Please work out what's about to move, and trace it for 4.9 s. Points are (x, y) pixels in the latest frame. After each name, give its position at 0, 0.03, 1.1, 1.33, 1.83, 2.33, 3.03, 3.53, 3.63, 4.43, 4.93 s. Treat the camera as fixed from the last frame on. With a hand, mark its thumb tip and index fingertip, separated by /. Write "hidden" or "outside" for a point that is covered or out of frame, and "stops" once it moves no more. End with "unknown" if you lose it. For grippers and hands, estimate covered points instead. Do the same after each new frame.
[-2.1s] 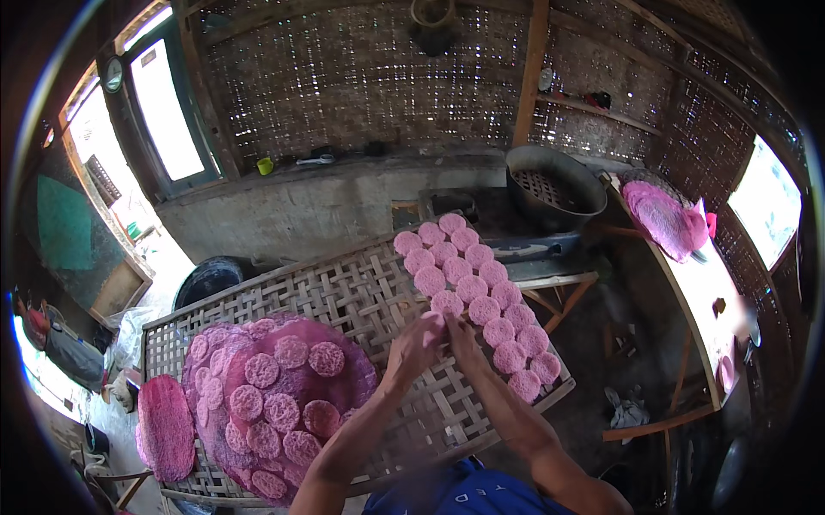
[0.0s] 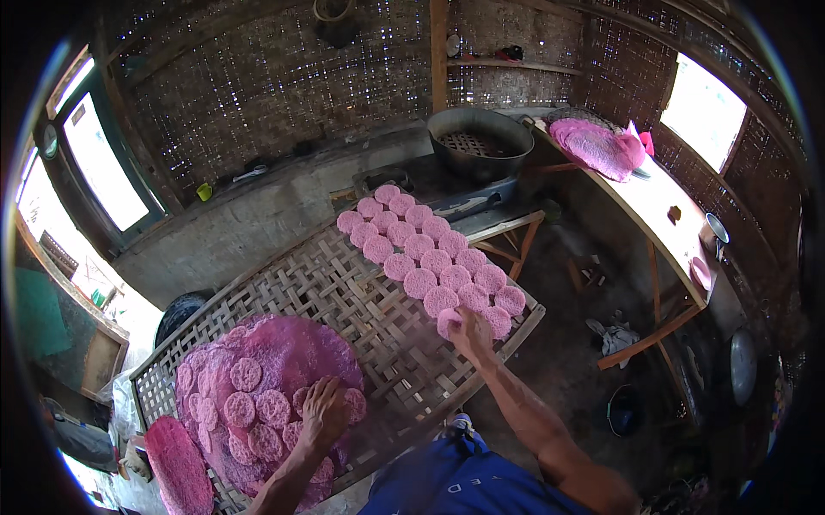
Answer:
round pink cracker: (351, 406) (351, 405) (479, 338) stops
round pink cracker: hidden hidden (314, 399) (316, 400) (368, 297) (332, 233) stops
round pink cracker: hidden hidden hidden hidden hidden (276, 405) (330, 275) (308, 247) stops
round pink cracker: hidden hidden hidden hidden hidden (247, 373) (247, 373) (253, 371) (252, 363) (341, 247) (340, 245)
round pink cracker: hidden hidden hidden hidden hidden hidden hidden hidden hidden (245, 410) (251, 373)
left hand: (348, 404)/(344, 386) (348, 403)/(344, 386) (299, 407)/(290, 390) (316, 401)/(310, 392) (297, 375)/(274, 359) (278, 406)/(267, 393) (251, 375)/(231, 373) (248, 370)/(235, 368) (250, 359)/(239, 355) (251, 419)/(231, 406) (263, 369)/(248, 365)
right hand: (446, 324)/(454, 305) (449, 321)/(457, 303) (485, 340)/(494, 325) (454, 351)/(464, 335) (364, 298)/(359, 291) (335, 229)/(334, 217) (327, 273)/(324, 269) (308, 238)/(309, 230) (307, 256)/(307, 247) (347, 248)/(346, 233) (284, 358)/(286, 366)

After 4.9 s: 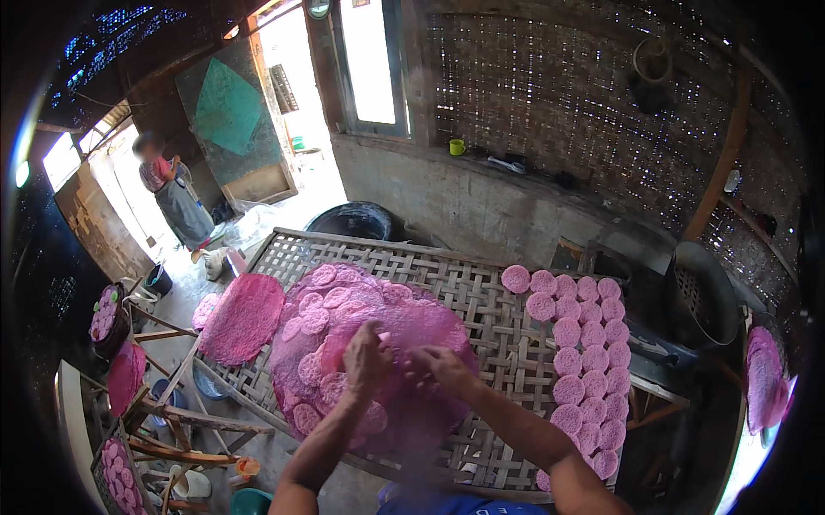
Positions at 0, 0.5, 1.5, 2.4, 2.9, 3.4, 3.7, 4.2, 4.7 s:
round pink mesh mat: (393, 373) (393, 373) (393, 373) (393, 373) (393, 373) (405, 378) (346, 319) (250, 325) (244, 324)
round pink cracker: (382, 339) (505, 302) stops
round pink cracker: hidden hidden (425, 382) (540, 329) stops
round pink cracker: hidden hidden hidden (394, 438) (502, 331) (510, 325) stops
left hand: (393, 342)/(383, 327) (336, 398)/(340, 373) (408, 405)/(407, 383) (393, 432)/(390, 419) (375, 365)/(358, 338) (349, 342)/(344, 334) (276, 306)/(280, 308) (212, 346)/(200, 342) (325, 319)/(312, 317)
right hand: (417, 351)/(411, 354) (505, 303)/(507, 296) (439, 375)/(424, 378) (448, 409)/(447, 409) (502, 331)/(507, 325) (512, 378)/(523, 362) (490, 389)/(498, 376) (391, 373)/(397, 357) (354, 314)/(362, 303)

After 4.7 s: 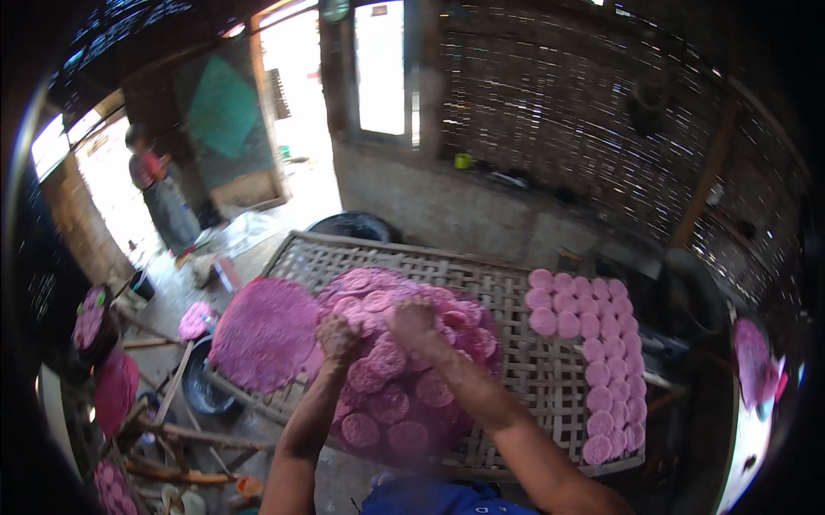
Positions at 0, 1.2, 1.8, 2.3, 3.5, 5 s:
round pink cracker: hidden (533, 358) (548, 342) stops
round pink cracker: hidden hidden (394, 345) (503, 371) (577, 367) (577, 367)
round pink cracker: hidden hidden hidden hidden (361, 374) (579, 390)
round pink cracker: hidden hidden hidden hidden (426, 388) (520, 407)
left hand: (360, 325)/(344, 323) (495, 366)/(503, 345) (386, 345)/(389, 328) (454, 396)/(467, 369) (355, 375)/(354, 353) (466, 412)/(476, 385)
right hand: (393, 318)/(399, 308) (535, 353)/(529, 350) (539, 344)/(552, 332) (507, 369)/(501, 368) (541, 372)/(549, 365) (530, 397)/(526, 395)

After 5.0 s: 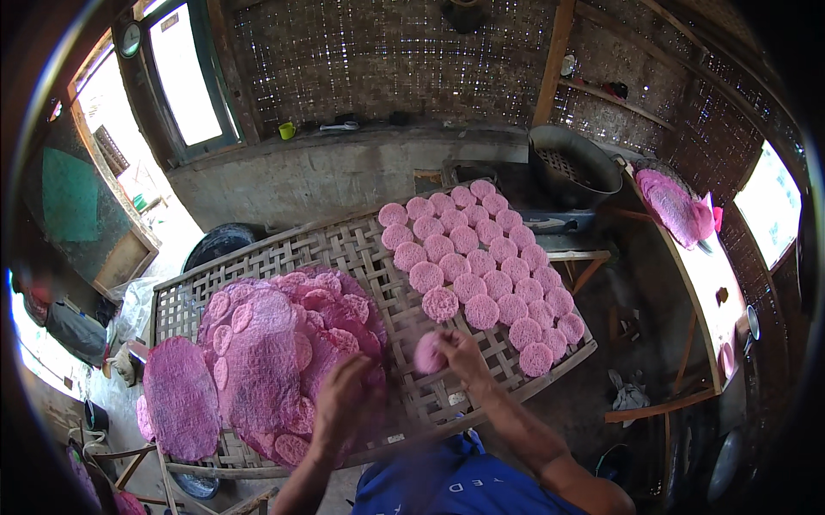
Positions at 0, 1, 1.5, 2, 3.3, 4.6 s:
round pink mesh mat: (262, 360) (261, 369) (247, 375) (284, 398) (307, 387) (307, 387)
round pink cracker: (431, 353) (457, 324) stops
round pink cracker: hidden hidden hidden (293, 349) (490, 336) (496, 333)
round pink cracker: hidden hidden hidden (262, 365) (382, 365) (472, 352)
left hand: (370, 389)/(362, 360) (303, 385)/(282, 352) (301, 390)/(296, 379) (363, 436)/(357, 423) (379, 363)/(369, 337) (270, 411)/(252, 391)
right hand: (435, 338)/(431, 337) (447, 345)/(448, 333) (424, 343)/(423, 333) (309, 369)/(304, 351) (499, 332)/(502, 324) (469, 353)/(480, 334)

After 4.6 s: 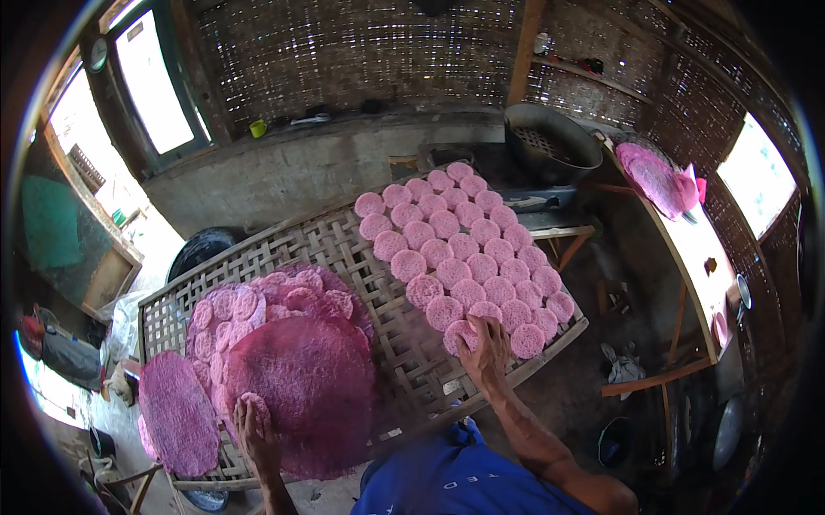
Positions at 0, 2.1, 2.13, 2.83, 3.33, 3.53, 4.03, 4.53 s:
round pink mesh mat: (302, 393) (183, 410) (180, 411) (182, 431) stops
round pink mesh mat: (226, 328) (226, 328) (226, 328) (237, 345) (293, 384) (294, 377) stops
round pink cracker: (251, 412) (501, 347) stops
round pink cracker: hidden hidden hidden hidden hidden hidden (349, 367) (360, 350)
left hand: (265, 418)/(245, 399) (163, 458)/(164, 458) (164, 464)/(165, 464) (250, 428)/(230, 422) (242, 432)/(217, 421) (283, 394)/(262, 376) (310, 368)/(295, 352) (329, 340)/(319, 331)
right hand: (459, 340)/(468, 319) (431, 348)/(434, 330) (417, 350)/(419, 332) (259, 302)/(271, 299) (372, 402)/(380, 399) (388, 392)/(401, 384) (359, 387)/(354, 369) (373, 342)/(372, 344)

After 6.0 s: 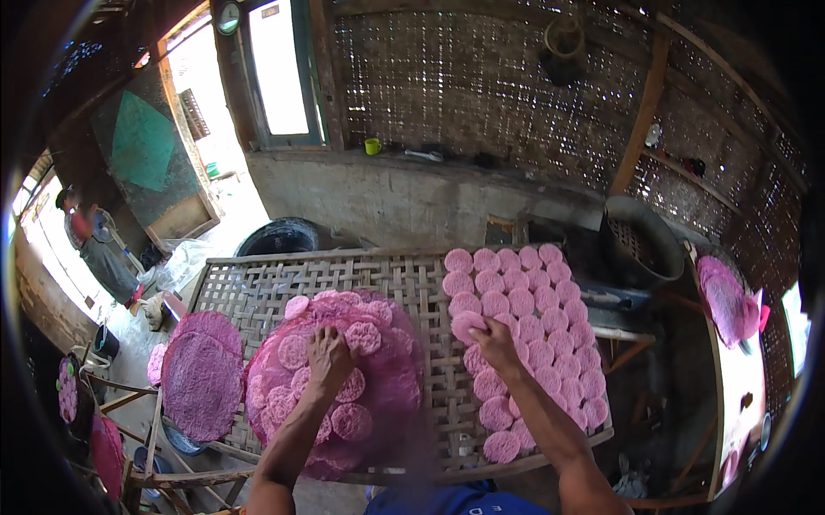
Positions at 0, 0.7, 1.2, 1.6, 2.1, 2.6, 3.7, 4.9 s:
round pink cracker: (469, 327) (433, 258) stops
round pink cracker: (362, 339) (400, 318) (428, 285) (432, 279) stops
round pink cracker: hidden (326, 352) (326, 352) (332, 353) (394, 339) (432, 303) stops
round pink cracker: hidden (344, 384) (344, 384) (344, 384) (344, 384) (347, 385) (439, 325) (439, 325)
round pink cracker: hidden (351, 421) (351, 421) (351, 421) (351, 421) (351, 421) (362, 422) (446, 350)
left hand: (357, 347)/(342, 337) (400, 321)/(394, 315) (317, 358)/(307, 344) (328, 346)/(319, 330) (402, 370)/(397, 345) (344, 384)/(336, 369) (367, 428)/(360, 412) (350, 393)/(340, 384)
right hand: (469, 331)/(469, 323) (421, 298)/(424, 309) (427, 284)/(429, 276) (424, 314)/(426, 301) (393, 327)/(389, 333) (440, 298)/(440, 290) (436, 359)/(446, 342) (375, 396)/(374, 402)

